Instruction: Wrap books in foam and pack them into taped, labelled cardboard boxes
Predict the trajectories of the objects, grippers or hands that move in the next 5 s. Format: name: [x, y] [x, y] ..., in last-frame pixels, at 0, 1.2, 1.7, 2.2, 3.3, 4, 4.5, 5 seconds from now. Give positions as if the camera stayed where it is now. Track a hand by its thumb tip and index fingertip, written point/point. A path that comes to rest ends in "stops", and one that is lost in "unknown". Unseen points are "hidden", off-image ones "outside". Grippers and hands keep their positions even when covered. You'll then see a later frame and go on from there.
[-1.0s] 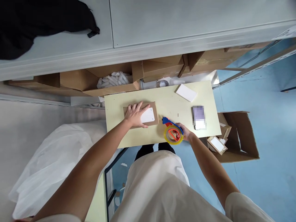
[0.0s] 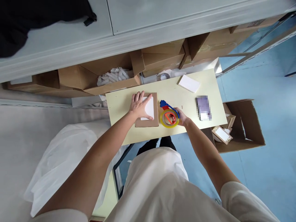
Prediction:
small taped cardboard box: [147, 110] [138, 117] [139, 117] [139, 117] [146, 115] [145, 115] [146, 114] [154, 117]
blue and orange tape dispenser with yellow tape: [170, 116] [165, 116] [180, 117] [171, 114] outside outside stops
left hand: [152, 120]/[151, 95] [158, 116]/[151, 100] [157, 113]/[151, 100] [153, 109]/[150, 100] [143, 122]/[136, 111] [141, 130]/[125, 117] [140, 133]/[133, 120] [141, 129]/[140, 124]
right hand: [173, 109]/[168, 113] [168, 106]/[165, 111] [171, 105]/[171, 107] [159, 114]/[163, 112] outside [174, 102]/[180, 78] [159, 129]/[159, 108] [168, 120]/[170, 125]

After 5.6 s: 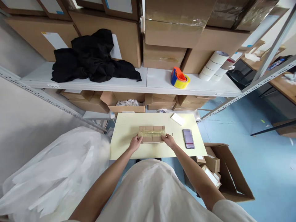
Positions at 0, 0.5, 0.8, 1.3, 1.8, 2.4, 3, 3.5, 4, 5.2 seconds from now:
white adhesive label: [178, 119] [178, 119] [178, 119] [177, 119] [178, 118] [178, 117] [171, 111] [171, 114] [169, 116] [161, 124]
left hand: [142, 137]/[142, 136] [145, 134]/[141, 127] [159, 125]/[158, 121] [168, 123]/[166, 120] [170, 121]/[168, 120] [174, 118]/[175, 115] [173, 113]/[171, 114] [175, 114]/[175, 113] [172, 113]/[171, 115] [158, 134]/[157, 136]
right hand: [162, 136]/[162, 137] [169, 132]/[169, 131] [177, 125]/[177, 121] [179, 126]/[176, 124] [180, 123]/[178, 124] [178, 119]/[178, 120] [178, 115]/[179, 112] [177, 116]/[175, 117] [177, 118]/[175, 115] [162, 133]/[162, 127]

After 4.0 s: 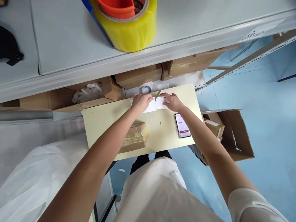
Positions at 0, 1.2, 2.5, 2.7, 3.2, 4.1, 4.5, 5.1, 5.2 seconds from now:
white adhesive label: [147, 105] [83, 194] outside outside [68, 199] [121, 169] [106, 169] [97, 168] [101, 173]
label backing paper: hidden hidden hidden hidden [84, 197] [64, 98] hidden hidden hidden
left hand: [153, 98]/[152, 101] [94, 198]/[102, 189] outside outside [76, 200]/[80, 200] [66, 106]/[68, 108] [71, 121]/[70, 113] [102, 179]/[106, 180] [103, 181]/[106, 182]
right hand: [164, 102]/[160, 97] [94, 207]/[84, 205] outside outside [89, 202]/[99, 193] [128, 175]/[134, 172] [116, 177]/[122, 174] [108, 180]/[115, 175] [111, 182]/[116, 176]

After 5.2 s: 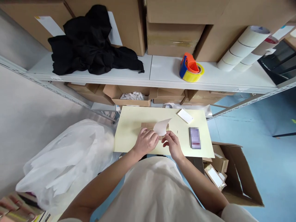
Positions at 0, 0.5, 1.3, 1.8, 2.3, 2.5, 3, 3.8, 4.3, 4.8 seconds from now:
white adhesive label: [161, 127] [163, 137] [153, 141] [155, 131] [155, 131] [155, 131] [156, 129] [155, 131] [155, 130] [154, 135]
left hand: [156, 136]/[155, 140] [160, 141]/[159, 144] [142, 140]/[141, 143] [146, 132]/[146, 134] [147, 131]/[146, 133] [146, 131]/[144, 131] [154, 138]/[156, 128] [150, 144]/[151, 129] [144, 139]/[142, 127] [146, 134]/[145, 129]
right hand: [166, 134]/[164, 136] [169, 140]/[167, 140] [165, 140]/[164, 142] [165, 131]/[164, 130] [165, 131]/[164, 129] [165, 131]/[165, 128] [151, 137]/[153, 127] [157, 136]/[165, 126] [162, 138]/[169, 130] [167, 138]/[167, 138]

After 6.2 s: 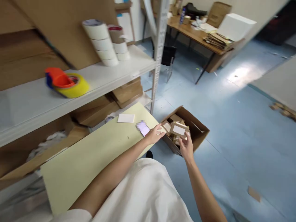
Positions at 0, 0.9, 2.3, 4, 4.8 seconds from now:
small taped cardboard box: [179, 130] [176, 115] stops
left hand: [164, 134]/[161, 124] [110, 175]/[110, 169] unknown
right hand: [176, 139]/[180, 131] [143, 140]/[143, 133] outside unknown

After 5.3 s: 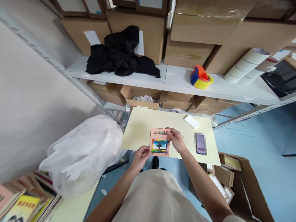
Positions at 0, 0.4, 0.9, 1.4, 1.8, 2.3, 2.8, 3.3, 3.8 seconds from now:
pink book with a tree on the cover: [160, 142] [167, 132] [163, 127] [168, 128] [169, 125] [172, 127] [174, 129] [171, 129] [171, 127]
left hand: [152, 151]/[151, 151] [158, 141]/[157, 140] [153, 134]/[152, 133] [159, 130]/[164, 133] [162, 133]/[161, 132] [164, 134]/[163, 135] [165, 135]/[164, 136] [169, 141]/[170, 141] [156, 130]/[158, 131]
right hand: [167, 131]/[164, 130] [177, 123]/[174, 124] [175, 122]/[174, 118] [176, 120]/[174, 118] [179, 119]/[177, 118] [183, 118]/[181, 118] [184, 120]/[181, 118] [176, 123]/[174, 118] [179, 120]/[179, 117]

